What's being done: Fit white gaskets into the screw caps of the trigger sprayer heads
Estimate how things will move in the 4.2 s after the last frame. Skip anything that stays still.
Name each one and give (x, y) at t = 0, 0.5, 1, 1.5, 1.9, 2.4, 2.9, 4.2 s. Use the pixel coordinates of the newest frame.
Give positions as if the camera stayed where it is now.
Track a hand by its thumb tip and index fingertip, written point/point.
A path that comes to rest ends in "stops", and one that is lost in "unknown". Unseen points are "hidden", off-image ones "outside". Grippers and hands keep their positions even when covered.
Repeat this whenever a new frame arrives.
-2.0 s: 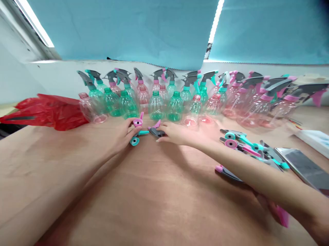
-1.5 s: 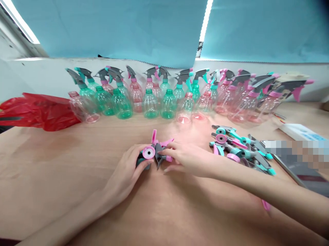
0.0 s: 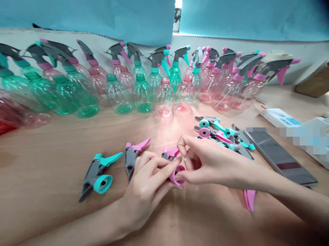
left hand: (171, 177)/(181, 164) (166, 172)/(174, 170) (169, 174)/(175, 172) (169, 175)/(176, 167) (168, 176)/(177, 172) (171, 175)/(176, 171) (173, 178)/(177, 173) (174, 178)/(179, 165)
right hand: (180, 182)/(189, 165) (186, 178)/(185, 175) (183, 172)/(181, 170) (180, 179)/(183, 172) (188, 185)/(185, 180) (185, 177)/(182, 175) (191, 178)/(185, 181) (191, 171)/(189, 170)

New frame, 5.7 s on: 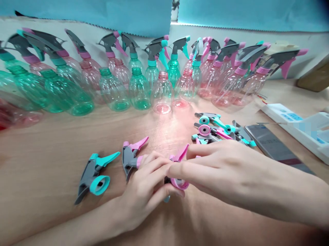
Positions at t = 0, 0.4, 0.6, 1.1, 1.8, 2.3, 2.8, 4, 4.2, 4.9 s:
grey sprayer head with pink trigger and cap: (177, 171) (173, 165) (174, 169) (192, 143) (187, 142) stops
grey sprayer head with pink trigger and cap: (131, 156) (131, 156) (131, 156) (131, 156) (129, 160) (164, 167) (166, 176) (156, 167) (155, 168) (161, 174)
white ring gasket: (180, 182) (174, 173) (177, 182) hidden hidden hidden hidden hidden hidden hidden
white ring gasket: hidden hidden hidden hidden hidden (170, 164) (172, 174) (162, 165) (161, 165) (168, 172)
left hand: (174, 182)/(177, 194) (171, 175)/(175, 174) (174, 178)/(176, 175) (193, 143)/(191, 141) (137, 175)/(139, 156) (165, 169)/(169, 159) (169, 177)/(175, 172) (163, 171)/(162, 162) (162, 170)/(163, 163) (164, 175)/(169, 169)
right hand: (192, 178)/(177, 184) (191, 169)/(184, 176) (196, 177)/(189, 185) (220, 156)/(213, 150) (190, 163)/(184, 158) (182, 165)/(183, 164) (179, 182)/(186, 175) (176, 173)/(166, 177) (174, 172)/(160, 171) (178, 176)/(173, 174)

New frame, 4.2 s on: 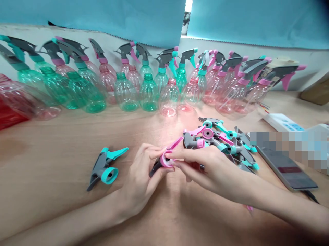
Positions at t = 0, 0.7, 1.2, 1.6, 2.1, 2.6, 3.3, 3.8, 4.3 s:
grey sprayer head with pink trigger and cap: (163, 160) (168, 166) (172, 170) (170, 163) (170, 166) stops
white ring gasket: (168, 159) (173, 166) (177, 165) (180, 164) (183, 164) (183, 156) (178, 167) (176, 167) (175, 166)
left hand: (168, 164)/(170, 157) (170, 169)/(175, 163) (171, 173)/(176, 178) (165, 168)/(175, 165) (168, 169)/(174, 166) (170, 171)/(175, 163) (172, 170)/(177, 164) (171, 171)/(176, 162) (171, 170)/(176, 161)
right hand: (180, 166)/(167, 164) (183, 169)/(179, 168) (189, 182)/(184, 184) (185, 181)/(179, 182) (186, 174)/(181, 174) (187, 160)/(185, 151) (179, 174)/(190, 164) (181, 162)/(184, 163) (186, 167)/(178, 167)

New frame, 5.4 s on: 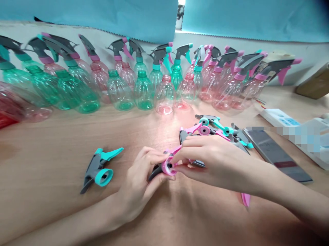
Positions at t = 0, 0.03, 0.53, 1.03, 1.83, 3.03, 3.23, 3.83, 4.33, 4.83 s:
grey sprayer head with pink trigger and cap: (164, 167) (165, 167) (166, 164) (191, 150) hidden hidden hidden (201, 139) stops
grey sprayer head with teal trigger and cap: (98, 169) (98, 169) (98, 169) (98, 169) (98, 169) (140, 165) (153, 157) (149, 155) (147, 153) (150, 158)
white ring gasket: (170, 167) (169, 167) (169, 165) (197, 150) hidden hidden hidden hidden hidden hidden
white ring gasket: (104, 177) (104, 177) (104, 177) (104, 177) hidden (146, 161) (157, 156) hidden hidden hidden
left hand: (167, 170)/(171, 165) (166, 170)/(171, 165) (167, 169)/(171, 160) (196, 157)/(198, 149) unknown
right hand: (180, 167)/(173, 168) (178, 168)/(173, 169) (180, 168)/(176, 170) (213, 146)/(210, 148) (193, 173)/(189, 178) (157, 162)/(156, 163) (164, 158)/(167, 154) (166, 161)/(170, 158) (163, 162)/(166, 158) (166, 166)/(169, 161)

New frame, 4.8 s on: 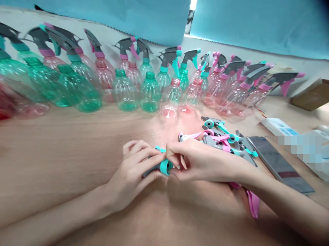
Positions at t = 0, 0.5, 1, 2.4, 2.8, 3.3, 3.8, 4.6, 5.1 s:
grey sprayer head with teal trigger and cap: (161, 165) (160, 160) (157, 161) (155, 161) (157, 163) (158, 163) (157, 163) (156, 164) (159, 163)
white ring gasket: hidden hidden hidden (168, 158) (165, 165) (164, 163) (163, 162) hidden hidden
left hand: (162, 167)/(167, 162) (160, 164)/(168, 153) (159, 164)/(165, 155) (160, 164)/(165, 154) (161, 168)/(167, 157) (162, 167)/(166, 157) (163, 167)/(165, 157) (164, 170)/(169, 154) (163, 167)/(172, 154)
right hand: (178, 174)/(183, 169) (171, 169)/(184, 165) (170, 170)/(176, 166) (172, 162)/(173, 158) (166, 167)/(179, 165) (172, 165)/(174, 165) (173, 162)/(169, 164) (169, 164)/(164, 166) (173, 161)/(166, 167)

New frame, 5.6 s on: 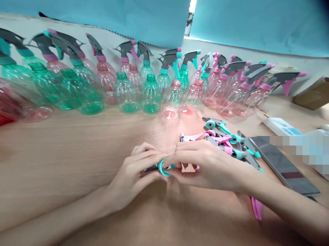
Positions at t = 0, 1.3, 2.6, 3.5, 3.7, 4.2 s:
grey sprayer head with pink trigger and cap: (220, 145) (220, 145) (213, 151) (216, 149) (216, 148) (223, 151)
grey sprayer head with teal trigger and cap: (160, 167) (213, 127) (218, 123) stops
grey sprayer head with pink trigger and cap: (215, 175) (215, 175) (218, 179) (200, 185) (199, 183) (179, 170)
left hand: (166, 172)/(169, 174) (224, 145)/(228, 129) (214, 175)/(214, 170) (219, 197)/(199, 183) (207, 188)/(200, 185) (179, 189)/(187, 176)
right hand: (175, 169)/(167, 171) (280, 193)/(259, 163) (228, 160)/(217, 141) (220, 164)/(216, 161) (221, 160)/(216, 162) (202, 190)/(205, 187)

